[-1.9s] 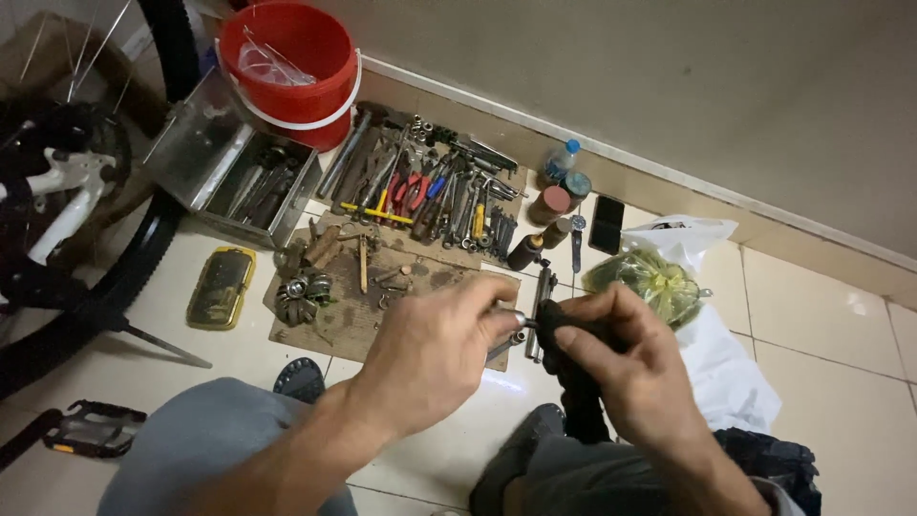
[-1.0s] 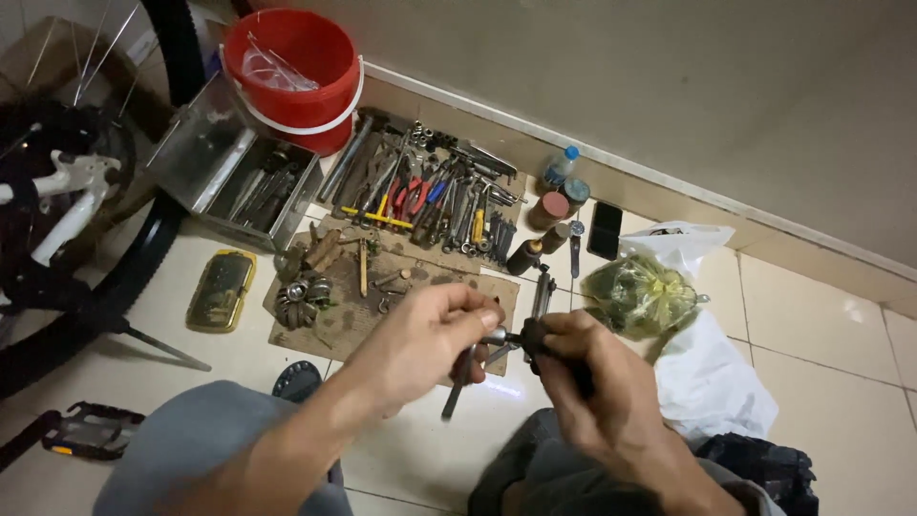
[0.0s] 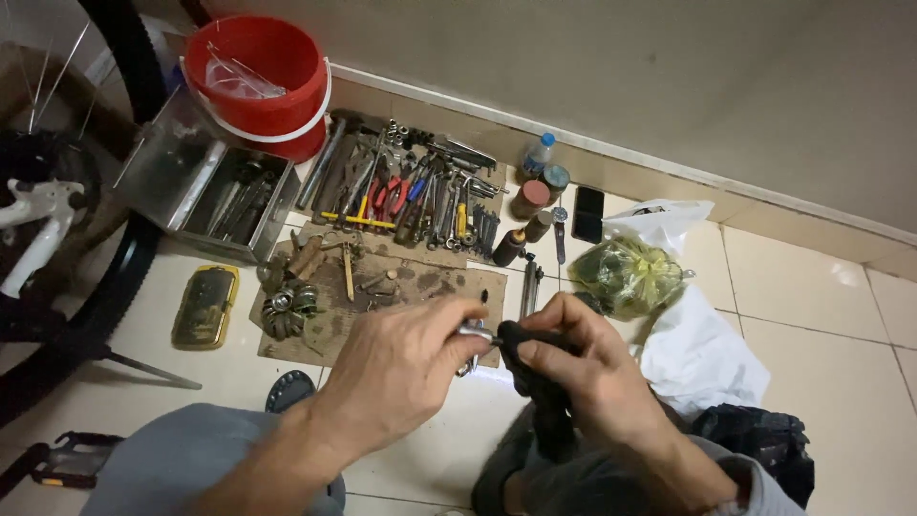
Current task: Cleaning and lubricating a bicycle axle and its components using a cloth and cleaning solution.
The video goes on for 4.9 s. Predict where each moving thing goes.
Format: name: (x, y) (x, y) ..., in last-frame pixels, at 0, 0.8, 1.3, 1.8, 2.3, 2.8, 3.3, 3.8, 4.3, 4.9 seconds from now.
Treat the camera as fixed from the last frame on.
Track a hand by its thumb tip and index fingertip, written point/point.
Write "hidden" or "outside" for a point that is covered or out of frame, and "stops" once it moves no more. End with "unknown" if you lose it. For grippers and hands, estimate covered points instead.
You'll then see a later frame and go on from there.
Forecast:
metal quick-release axle with lever: (484, 334) (477, 350) (476, 303) (487, 294) (490, 350) (489, 347) (488, 343) (485, 338) (489, 339) (483, 328)
black cleaning cloth: (539, 376) (526, 367) (550, 331) (506, 328) (517, 341) (513, 337) (517, 345) (501, 331) (522, 343) (512, 329)
left hand: (484, 339)/(485, 315) (467, 339)/(466, 348) (450, 310)/(451, 310) (486, 330)/(468, 317) (499, 363)/(485, 346) (487, 351)/(476, 372) (495, 357)/(483, 346) (482, 335)/(473, 354) (501, 357)/(482, 346) (476, 338)/(470, 332)
right hand: (518, 349)/(531, 338) (507, 360)/(506, 350) (570, 293)/(576, 286) (519, 325)/(499, 288) (507, 325)/(527, 309) (502, 322)/(538, 305) (510, 318)/(533, 303) (496, 308)/(489, 310) (510, 315)/(501, 315) (504, 324)/(497, 323)

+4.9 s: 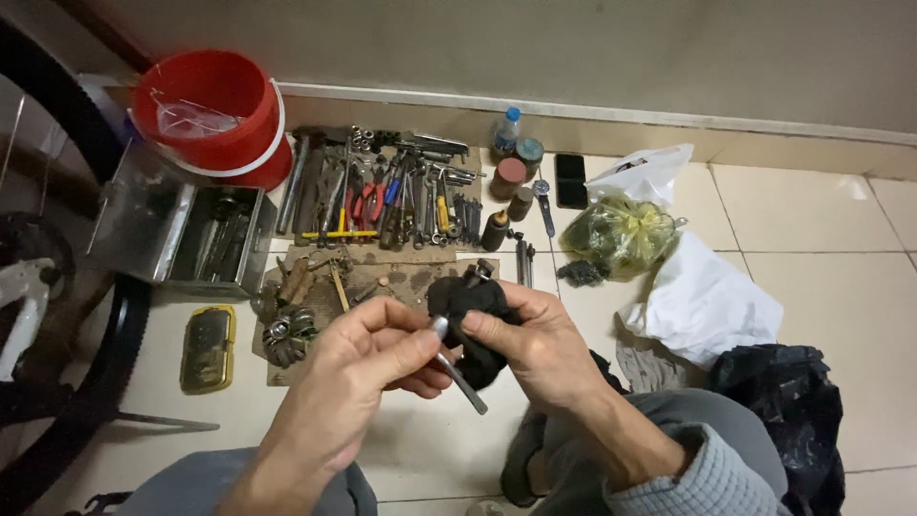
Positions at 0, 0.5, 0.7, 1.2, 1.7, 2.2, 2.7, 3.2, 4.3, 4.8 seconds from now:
metal quick-release axle with lever: (443, 327) (441, 300) (447, 297) (460, 292) (464, 295) (460, 315) (473, 309) (457, 295) (464, 315) (444, 282)
black cleaning cloth: (473, 322) (470, 317) (477, 311) (491, 318) (497, 312) (493, 302) (512, 302) (506, 305) (513, 286) (508, 281)
left hand: (437, 338)/(431, 334) (437, 329)/(426, 333) (449, 334)/(443, 349) (457, 325)/(443, 319) (468, 329)/(448, 317) (469, 334)/(454, 327) (481, 326)/(469, 326) (456, 322)/(441, 323) (449, 338)/(451, 348) (438, 310)/(427, 304)
right hand: (463, 319)/(458, 318) (479, 295)/(450, 285) (457, 308)/(460, 273) (518, 273)/(458, 281) (491, 281)/(487, 257) (492, 290)/(487, 257) (507, 272)/(510, 252) (511, 266)/(511, 253) (502, 270)/(500, 259) (529, 239)/(502, 239)

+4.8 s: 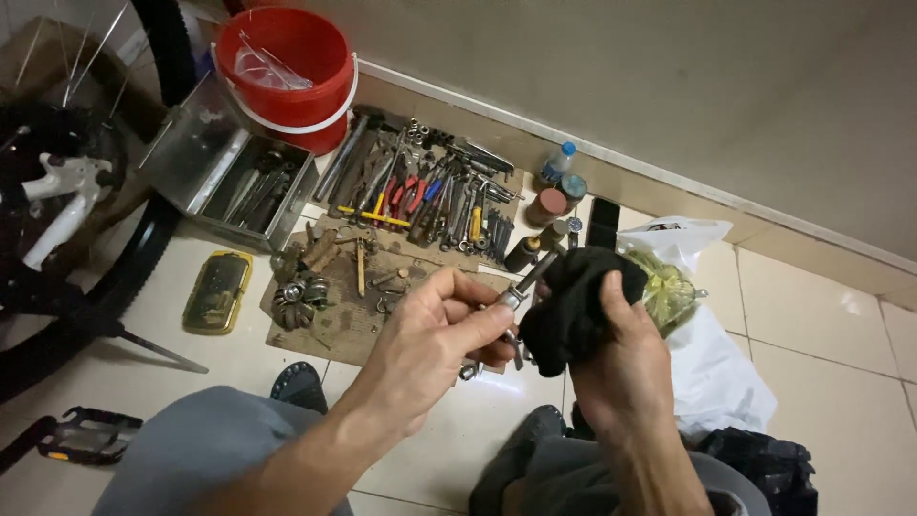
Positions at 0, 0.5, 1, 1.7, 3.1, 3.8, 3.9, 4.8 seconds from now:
metal quick-release axle with lever: (521, 290) (518, 310) (521, 337) (530, 380) (510, 342) (526, 321) (528, 327) (515, 351)
black cleaning cloth: (573, 305) (559, 318) (568, 384) (567, 431) (585, 384) (564, 368) (556, 371) (550, 353)
left hand: (510, 314)/(497, 307) (513, 332)/(501, 324) (517, 335)/(491, 349) (519, 375)/(514, 379) (490, 339)/(496, 333) (504, 337)/(506, 323) (509, 342)/(506, 324) (540, 377)/(519, 357)
right hand: (610, 272)/(575, 264) (616, 287)/(557, 256) (547, 333)/(542, 319) (543, 386)/(541, 377) (590, 333)/(581, 329) (587, 325)/(565, 315) (579, 328)/(565, 316) (541, 339)/(567, 323)

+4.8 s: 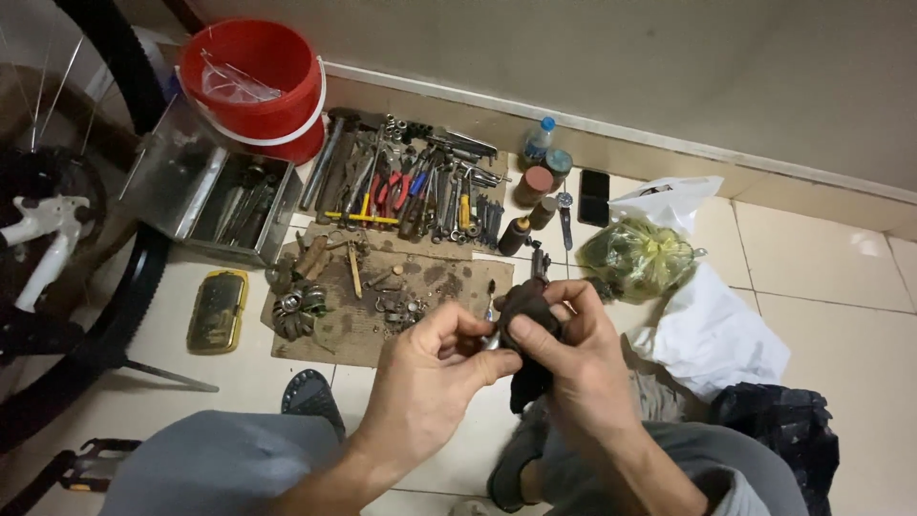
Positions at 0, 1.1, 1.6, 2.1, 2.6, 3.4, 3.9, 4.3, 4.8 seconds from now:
metal quick-release axle with lever: (491, 340) (507, 326) (514, 342) (512, 339) (518, 309) (502, 341) (500, 326) (512, 334) (503, 352)
black cleaning cloth: (527, 337) (518, 350) (531, 332) (526, 337) (516, 356) (521, 326) (518, 330) (531, 323) (526, 325)
left hand: (519, 362)/(496, 345) (516, 366)/(490, 350) (530, 364)/(509, 349) (523, 355)/(504, 347) (507, 337)/(498, 323) (512, 356)/(500, 352) (502, 347)/(489, 335) (519, 360)/(501, 352) (515, 368)/(498, 363)
right hand: (515, 324)/(542, 305) (554, 313)/(503, 309) (543, 310)/(522, 314) (544, 303)/(524, 321) (534, 346)/(513, 315) (522, 321)/(509, 322) (530, 329)/(502, 332) (537, 318)/(520, 319) (519, 325)/(507, 340)

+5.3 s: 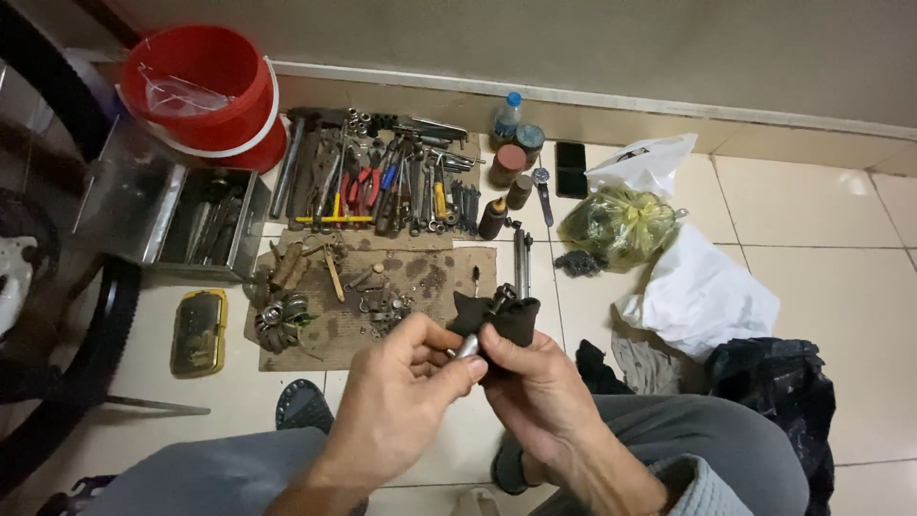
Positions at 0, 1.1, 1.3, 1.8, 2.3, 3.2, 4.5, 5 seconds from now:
metal quick-release axle with lever: (470, 343) (476, 340) (477, 337) (455, 321) (438, 294) (465, 331) (444, 301) (452, 314)
black cleaning cloth: (496, 322) (504, 309) (507, 307) (496, 331) (492, 349) (526, 316) (513, 333) (528, 322)
left hand: (482, 364)/(464, 361) (486, 357)/(466, 353) (482, 352)/(462, 349) (455, 347)/(440, 337) (432, 322)/(436, 307) (451, 348)/(463, 326) (450, 307)/(454, 277) (437, 303)/(447, 319)
right hand: (483, 332)/(485, 344) (494, 301)/(485, 321) (496, 301)/(487, 319) (488, 308)/(480, 328) (476, 365)/(466, 355) (526, 292)/(520, 291) (495, 345)/(507, 347) (511, 326)/(519, 316)

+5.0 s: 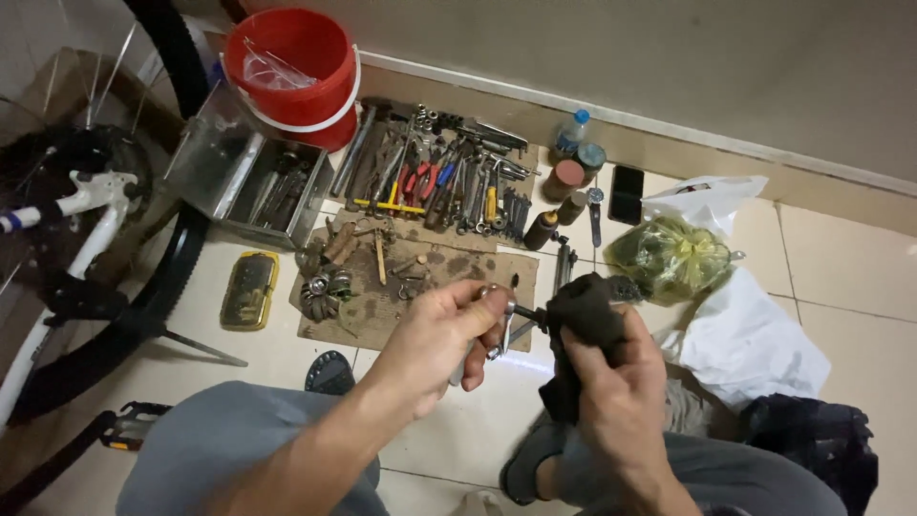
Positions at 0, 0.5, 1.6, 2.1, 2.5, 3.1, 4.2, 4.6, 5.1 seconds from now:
metal quick-release axle with lever: (516, 310) (503, 289) (442, 228) (456, 243) (458, 228) (462, 231) stops
black cleaning cloth: (580, 333) (655, 299) (544, 333) stops
dark oil bottle with yellow nozzle: (540, 229) (540, 229) (540, 229) (544, 229) (534, 254) (516, 264) (517, 264) (520, 265) (530, 254)
left hand: (504, 296)/(511, 314) (479, 286)/(494, 286) (425, 227)/(437, 231) (440, 246)/(450, 245) (444, 235)/(452, 228) (452, 238)/(456, 235) (455, 244)/(459, 243) stops
right hand: (570, 331)/(579, 324) (664, 306)/(649, 276) (528, 223)/(566, 209) (525, 222)/(545, 214) (518, 257)/(525, 216) (502, 265)/(508, 227) (506, 262)/(508, 226) (510, 265)/(512, 226) (510, 250)/(522, 222)

